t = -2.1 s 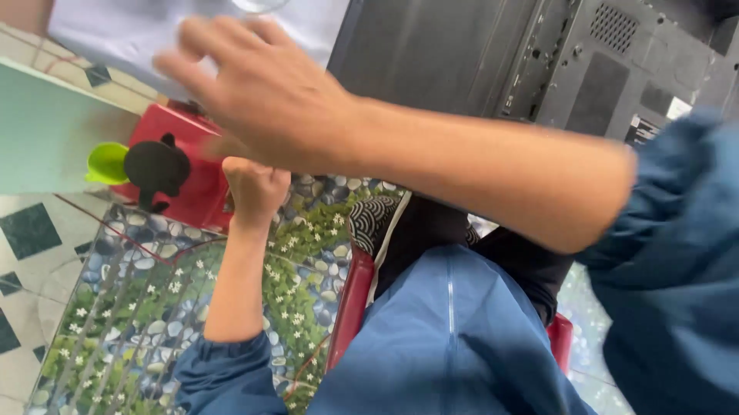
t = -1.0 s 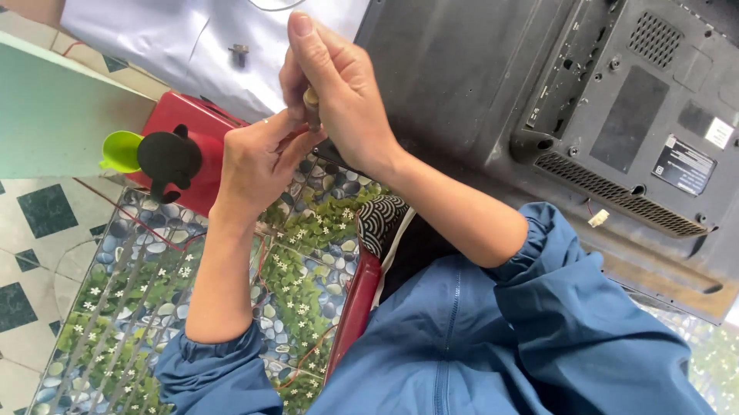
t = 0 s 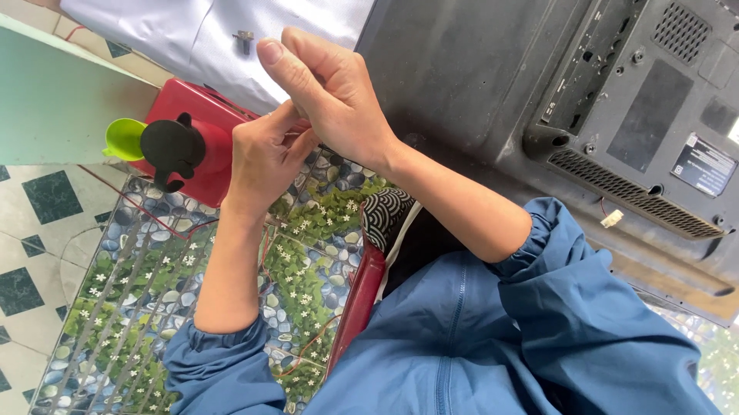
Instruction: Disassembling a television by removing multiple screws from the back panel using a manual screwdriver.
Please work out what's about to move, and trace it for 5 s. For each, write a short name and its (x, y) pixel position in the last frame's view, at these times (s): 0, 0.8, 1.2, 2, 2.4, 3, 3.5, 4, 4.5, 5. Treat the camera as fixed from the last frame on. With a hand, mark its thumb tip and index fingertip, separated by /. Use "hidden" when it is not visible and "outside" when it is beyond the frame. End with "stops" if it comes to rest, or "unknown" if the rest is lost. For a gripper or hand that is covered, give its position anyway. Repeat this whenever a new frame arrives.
left hand: (321, 122)/(316, 119) (303, 146)/(284, 166) (318, 140)/(311, 141) (300, 149)/(294, 165) (301, 149)/(286, 166) (306, 144)/(287, 166) (297, 141)/(289, 162) (295, 141)/(284, 167) (298, 142)/(295, 155) (308, 142)/(298, 154)
right hand: (266, 50)/(316, 88) (231, 135)/(267, 177) (256, 114)/(291, 120) (270, 118)/(282, 149) (247, 135)/(289, 175) (265, 101)/(299, 140) (247, 120)/(281, 137) (241, 118)/(294, 155) (265, 112)/(304, 127) (239, 123)/(289, 135)

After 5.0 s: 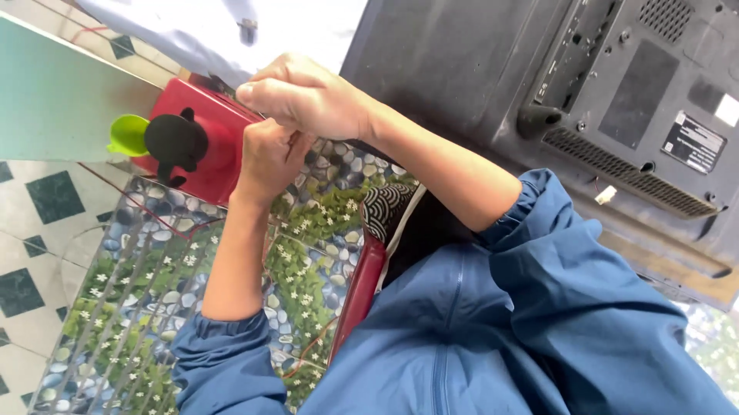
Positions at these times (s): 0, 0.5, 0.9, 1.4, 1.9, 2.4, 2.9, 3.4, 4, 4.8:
left hand: (309, 125)/(298, 138) (299, 122)/(291, 148) (301, 118)/(294, 137) (304, 124)/(288, 137) (300, 120)/(285, 145) (292, 121)/(285, 143) (303, 121)/(290, 132) (296, 115)/(287, 131) (288, 113)/(282, 127) (293, 120)/(291, 136)
right hand: (243, 94)/(291, 107) (250, 79)/(297, 124) (252, 70)/(287, 79) (236, 66)/(281, 96) (249, 71)/(303, 107) (262, 59)/(301, 90) (282, 58)/(285, 74) (223, 91)/(249, 124) (237, 86)/(277, 122) (303, 99)/(273, 95)

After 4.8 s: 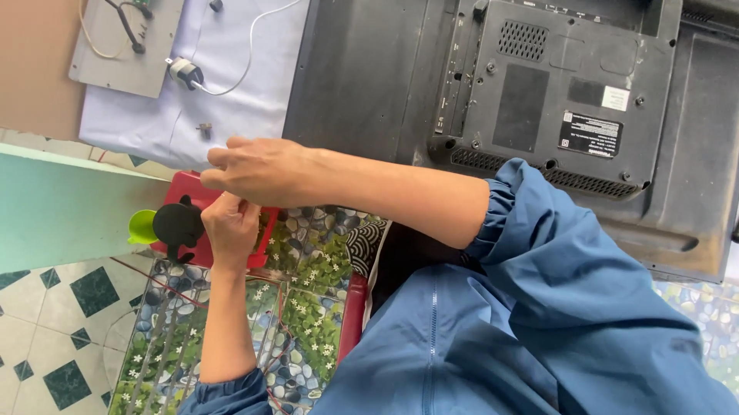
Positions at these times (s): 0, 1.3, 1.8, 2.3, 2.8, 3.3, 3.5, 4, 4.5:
clear screwdriver with brass cap: hidden hidden hidden (422, 118) (637, 171) outside outside (725, 27) outside
left hand: (254, 192)/(255, 204) (265, 193)/(262, 200) (275, 196)/(272, 197) (271, 183)/(263, 191) (199, 27)/(196, 25) (230, 10)/outside outside outside outside
right hand: (244, 177)/(216, 181) (231, 198)/(210, 204) (231, 195)/(223, 206) (421, 122)/(421, 119) (650, 184)/(669, 169) outside outside outside outside

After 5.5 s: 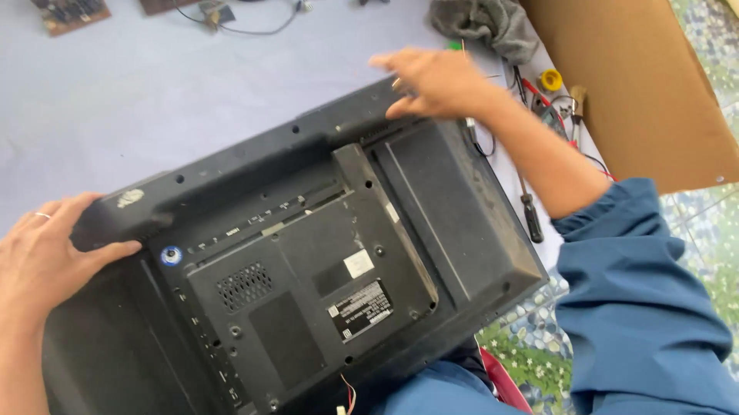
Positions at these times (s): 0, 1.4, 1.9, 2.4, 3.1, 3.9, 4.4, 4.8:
black flat-screen television: (283, 288) (309, 243) (309, 243) (309, 243) (309, 269) (311, 282) (303, 280) (305, 276)
clear screwdriver with brass cap: (445, 81) (492, 38) (470, 40) (482, 43) (570, 249) (408, 327) (382, 338) (334, 377)
right hand: (388, 116)/(374, 62) (495, 8)/(491, 39) (452, 39)/(464, 39) (465, 39)/(479, 41) (548, 254)/(543, 241) (370, 356)/(353, 334) (353, 375)/(319, 344) outside/(263, 407)

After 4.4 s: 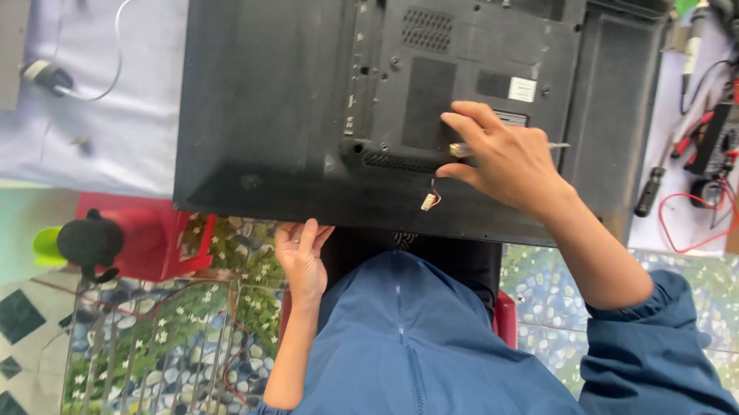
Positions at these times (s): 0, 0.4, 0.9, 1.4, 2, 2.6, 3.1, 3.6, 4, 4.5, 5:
black flat-screen television: (433, 86) (434, 87) (431, 84) (428, 86) (428, 85) (425, 79) (444, 78) (440, 84) (449, 82) outside outside
clear screwdriver with brass cap: (508, 148) (451, 146) (407, 114) (409, 115) (411, 119) (420, 112) (431, 134) (520, 227) (614, 273) outside outside
left hand: (311, 221)/(300, 221) (314, 223)/(305, 219) (324, 223)/(311, 219) (337, 226)/(319, 221) (256, 215)/(231, 210) (231, 212)/(209, 203) (254, 214)/(238, 208) (341, 224)/(323, 211) (324, 201)/(300, 197) unknown
right hand: (445, 175)/(447, 118) (392, 178)/(378, 126) (372, 164)/(369, 141) (375, 169)/(376, 143) (372, 169)/(374, 140) (374, 166)/(389, 138) (380, 170)/(367, 140) (452, 225)/(453, 191) (604, 234)/(594, 227) unknown

